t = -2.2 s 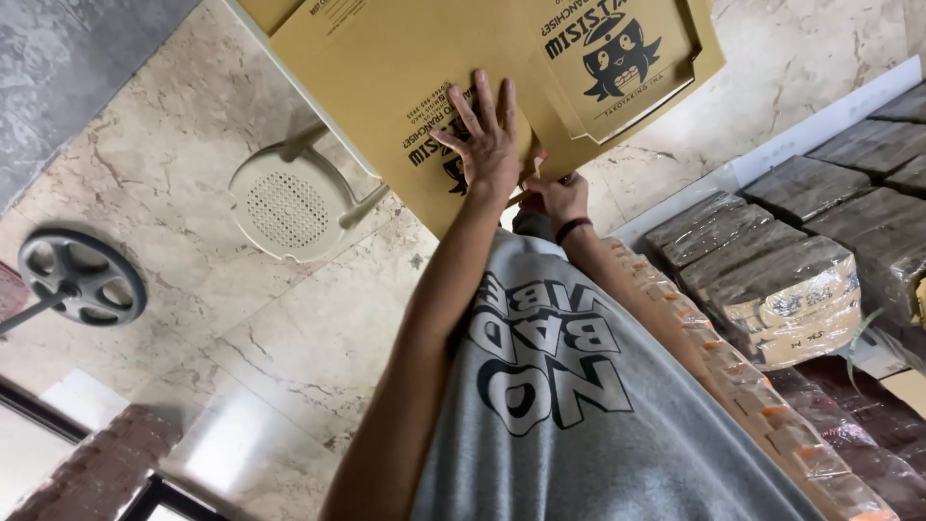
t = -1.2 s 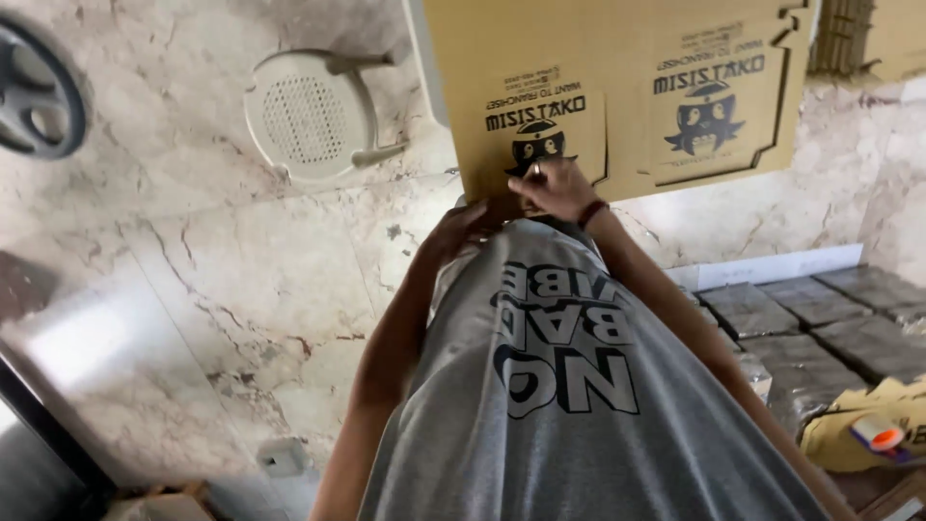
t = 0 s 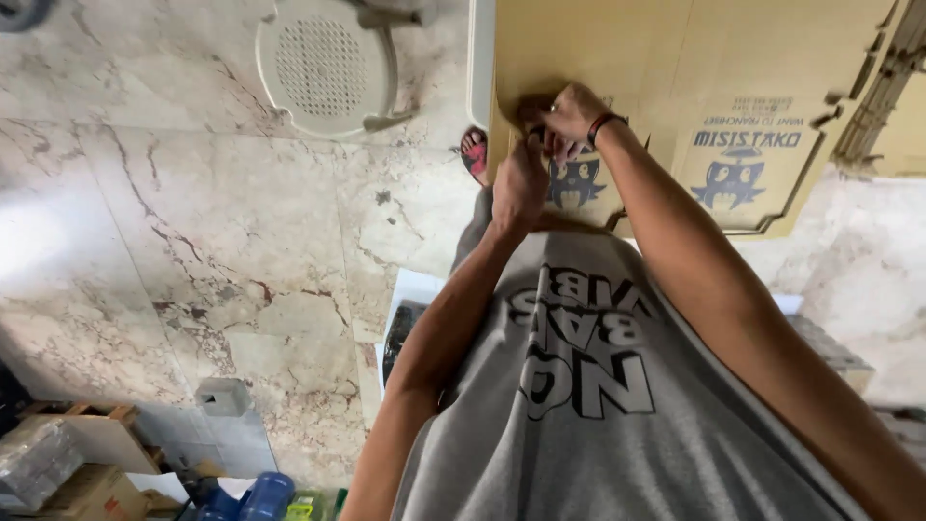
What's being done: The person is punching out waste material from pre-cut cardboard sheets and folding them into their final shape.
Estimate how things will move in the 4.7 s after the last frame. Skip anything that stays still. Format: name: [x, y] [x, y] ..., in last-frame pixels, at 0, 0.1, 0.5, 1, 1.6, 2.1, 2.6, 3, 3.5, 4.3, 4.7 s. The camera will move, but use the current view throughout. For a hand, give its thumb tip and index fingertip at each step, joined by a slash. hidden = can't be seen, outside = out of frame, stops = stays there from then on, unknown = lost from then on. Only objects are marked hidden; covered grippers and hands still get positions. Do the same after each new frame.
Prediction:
printed die-cut cardboard sheet: [673, 80] [670, 84] [669, 58] [671, 52] [682, 47] [674, 85] [656, 98] [665, 95] [684, 99] [701, 74] [674, 89]
left hand: [525, 162]/[537, 158] [524, 144]/[533, 158] [495, 115]/[518, 142] [508, 91]/[520, 120] [564, 59]/[575, 86] [508, 94]/[519, 118] [515, 186]/[530, 189] [571, 119]/[554, 77] [644, 114]/[664, 27] [635, 99]/[665, 21] [678, 124]/[641, 141]
right hand: [516, 120]/[543, 154] [512, 117]/[537, 147] [511, 101]/[552, 138] [501, 109]/[537, 145] [517, 104]/[536, 144] [547, 110]/[567, 138] [639, 168]/[662, 193] [645, 159]/[647, 186] [686, 143]/[658, 158] [715, 123]/[693, 152] [700, 144]/[699, 165]

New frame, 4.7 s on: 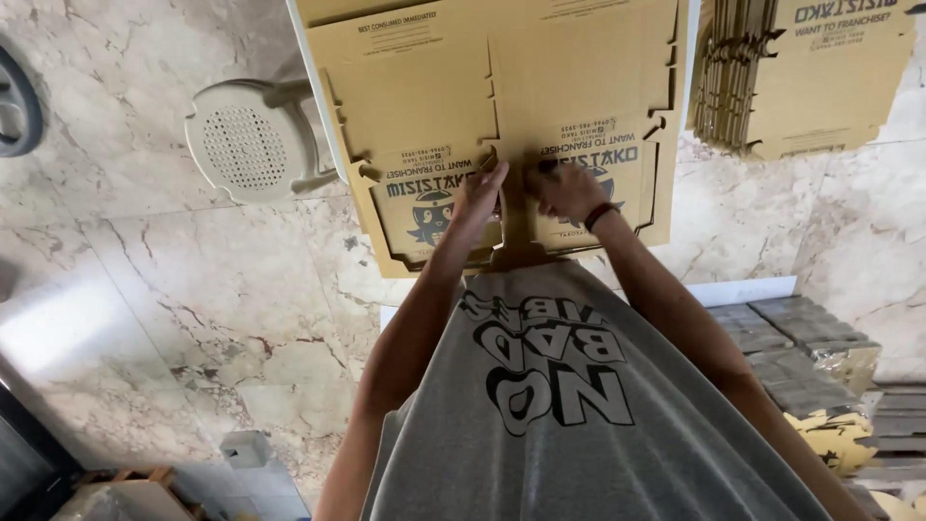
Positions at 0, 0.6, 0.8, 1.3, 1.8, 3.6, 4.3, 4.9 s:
printed die-cut cardboard sheet: [499, 130] [501, 118] [501, 116] [503, 105] [496, 116] [501, 139] [500, 123] [501, 118]
left hand: [509, 161]/[499, 175] [506, 152]/[524, 169] [508, 146]/[527, 167] [487, 131]/[505, 160] [518, 169]/[499, 187] [468, 259]/[471, 254] [584, 239]/[584, 209] [627, 184]/[622, 114]
right hand: [524, 178]/[541, 193] [517, 141]/[551, 175] [521, 142]/[549, 173] [510, 134]/[548, 170] [517, 152]/[545, 181] [498, 61]/outside [623, 223]/[616, 222] [639, 214]/[641, 225]

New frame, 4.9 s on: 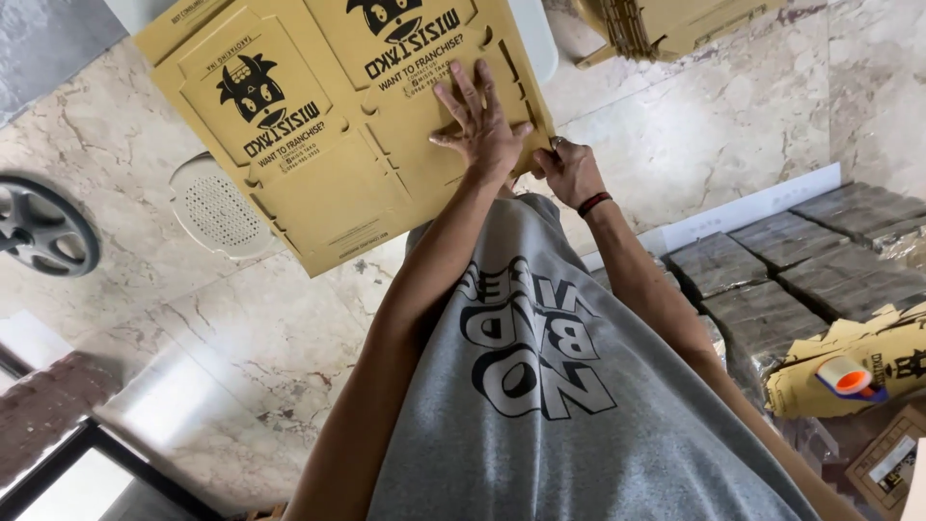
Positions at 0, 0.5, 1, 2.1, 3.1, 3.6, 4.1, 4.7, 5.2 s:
left hand: [527, 128]/[477, 62] [513, 155]/[495, 74] [499, 160]/[493, 79] [510, 162]/[495, 76] [462, 150]/[483, 95] [395, 162]/[463, 156] [397, 165]/[463, 149] [389, 158]/[453, 127] [404, 146]/[461, 128]
right hand: [537, 154]/[545, 165] [528, 155]/[530, 154] [520, 160]/[517, 158] [519, 160]/[527, 170] [527, 167]/[540, 169] [425, 190]/[423, 217] [422, 195]/[418, 214] [414, 190]/[406, 203] [420, 183]/[421, 223]

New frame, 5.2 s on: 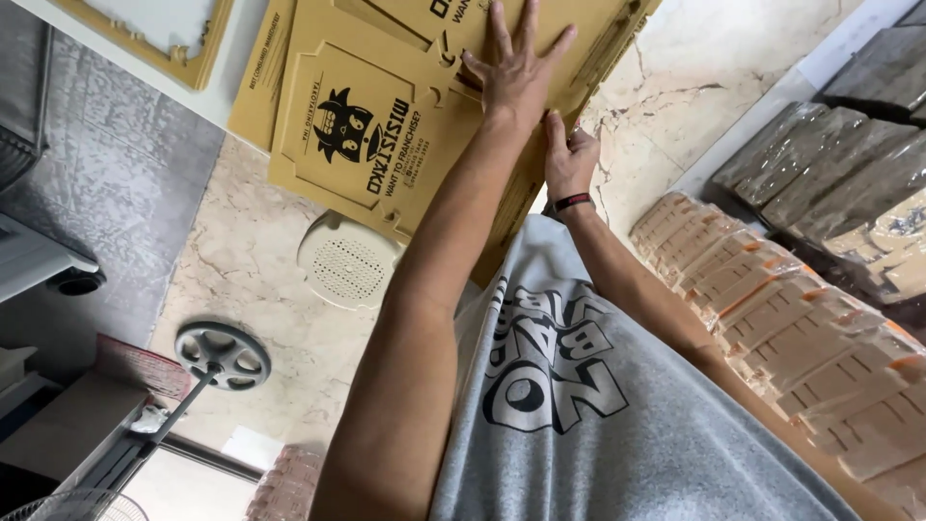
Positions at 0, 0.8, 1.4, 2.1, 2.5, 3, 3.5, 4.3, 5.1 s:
printed die-cut cardboard sheet: [449, 87] [450, 54] [447, 35] [458, 78] [434, 78] [431, 84] [431, 84] [445, 62] [467, 100]
left hand: [516, 83]/[572, 22] [522, 93]/[578, 24] [613, 79]/[597, 86] [625, 104]/[606, 115] [624, 78]/[601, 60] [599, 113]/[555, 117] [689, 226]/[628, 246] [476, 263]/[455, 267] [516, 155]/[436, 150]
right hand: [552, 112]/[572, 155] [549, 119]/[545, 111] [627, 89]/[611, 92] outside outside outside outside [622, 59]/[595, 92] [550, 167]/[537, 178]

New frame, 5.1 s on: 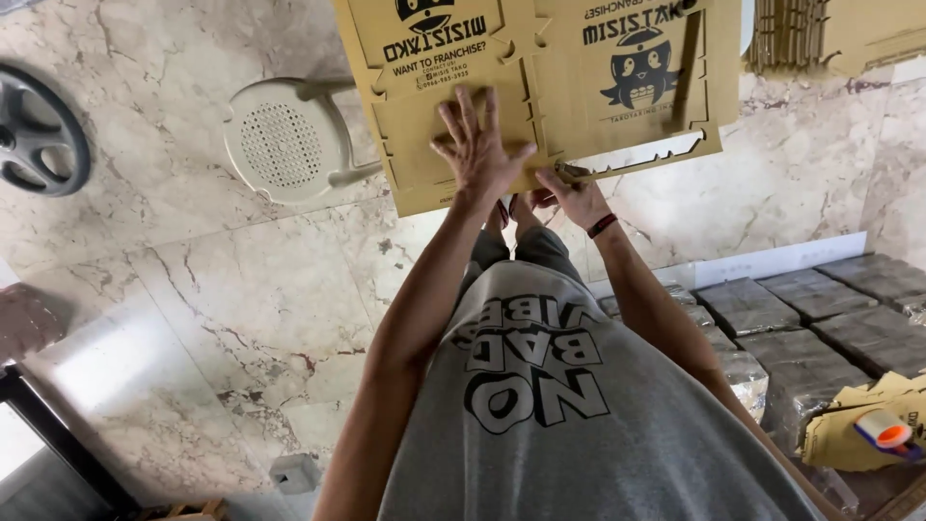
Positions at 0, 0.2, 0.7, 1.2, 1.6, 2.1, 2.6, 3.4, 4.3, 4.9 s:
printed die-cut cardboard sheet: [528, 72] [536, 72] [524, 67] [509, 71] [508, 72] [506, 52] [538, 49] [534, 41] [527, 37] [484, 96]
left hand: [536, 145]/[483, 83] [540, 149]/[493, 81] [512, 136]/[565, 105] [549, 162]/[543, 146] [538, 138]/[539, 147] [532, 130]/[548, 131] [507, 148]/[537, 77] [510, 119]/[536, 71] [493, 156]/[500, 107] [461, 148]/[505, 163]
right hand: [549, 177]/[537, 176] [545, 172]/[542, 191] [556, 163]/[572, 184] [537, 156]/[549, 163] [542, 163]/[550, 163] [558, 162]/[552, 147] [528, 147]/[542, 152] [536, 161]/[552, 173] [553, 127]/[569, 129] [478, 174]/[465, 199]

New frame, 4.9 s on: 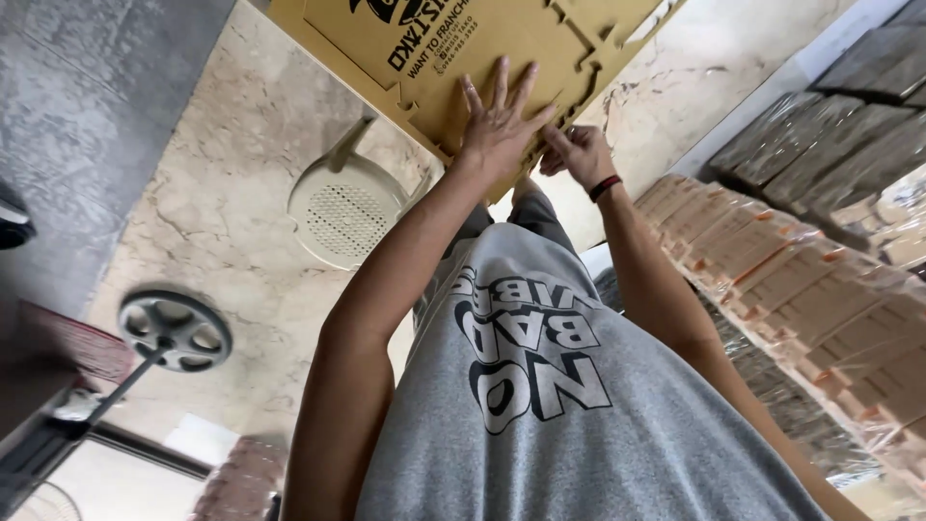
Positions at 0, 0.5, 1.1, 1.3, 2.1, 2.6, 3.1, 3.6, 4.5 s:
printed die-cut cardboard sheet: [499, 51] [484, 56] [471, 64] [465, 61] [483, 47] [471, 32] [476, 11] outside outside
left hand: [508, 113]/[558, 97] [501, 129]/[564, 95] [498, 121]/[548, 82] [501, 128]/[557, 78] [531, 138]/[578, 87] [529, 137]/[578, 81] [525, 135]/[581, 83] [517, 127]/[514, 95] [430, 143]/[426, 162]
right hand: [543, 126]/[543, 158] [525, 146]/[533, 179] [500, 180]/[498, 200] [518, 173]/[519, 202] [560, 155]/[551, 175] [561, 150]/[547, 181] [570, 155]/[562, 188] [562, 149]/[542, 168] outside

